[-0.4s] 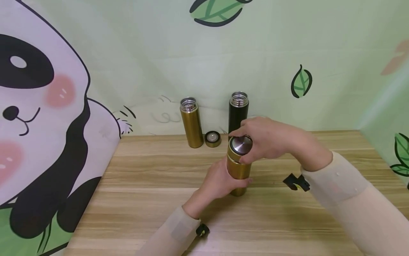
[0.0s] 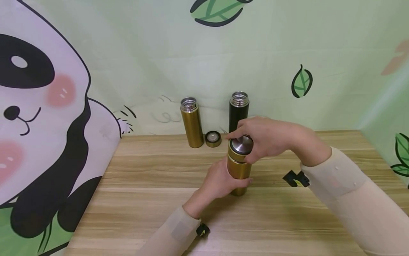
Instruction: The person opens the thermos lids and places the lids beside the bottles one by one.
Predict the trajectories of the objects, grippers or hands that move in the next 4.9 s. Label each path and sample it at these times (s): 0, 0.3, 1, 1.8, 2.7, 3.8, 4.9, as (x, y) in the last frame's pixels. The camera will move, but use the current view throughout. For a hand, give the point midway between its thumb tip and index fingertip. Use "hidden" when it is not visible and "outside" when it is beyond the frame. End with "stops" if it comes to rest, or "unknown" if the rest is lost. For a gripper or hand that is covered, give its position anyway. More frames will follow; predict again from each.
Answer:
gold thermos lid: (241, 148) (241, 148) (240, 146) (240, 146) (242, 144) (256, 139) (269, 151)
right hand: (231, 147) (231, 147) (232, 150) (230, 147) (233, 142) (243, 140) (259, 150)

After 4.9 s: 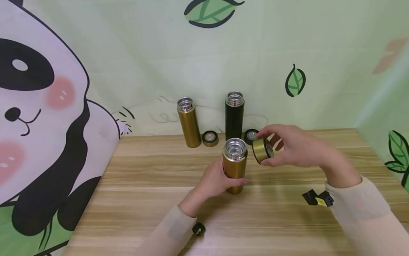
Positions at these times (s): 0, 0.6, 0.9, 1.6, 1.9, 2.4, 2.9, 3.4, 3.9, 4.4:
gold thermos bottle: (235, 167) (234, 168) (235, 168) (234, 168) (234, 168) (231, 164) (220, 151) (213, 145) stops
gold thermos lid: (263, 150) (264, 161) (265, 162) (266, 170) (265, 172) (262, 172) (252, 163) (239, 155) (235, 155) (234, 156)
left hand: (237, 166) (235, 168) (235, 170) (233, 174) (232, 173) (230, 171) (219, 158) (213, 152) stops
right hand: (253, 149) (252, 158) (253, 161) (256, 168) (255, 170) (253, 170) (244, 161) (233, 153) (229, 153) (229, 154)

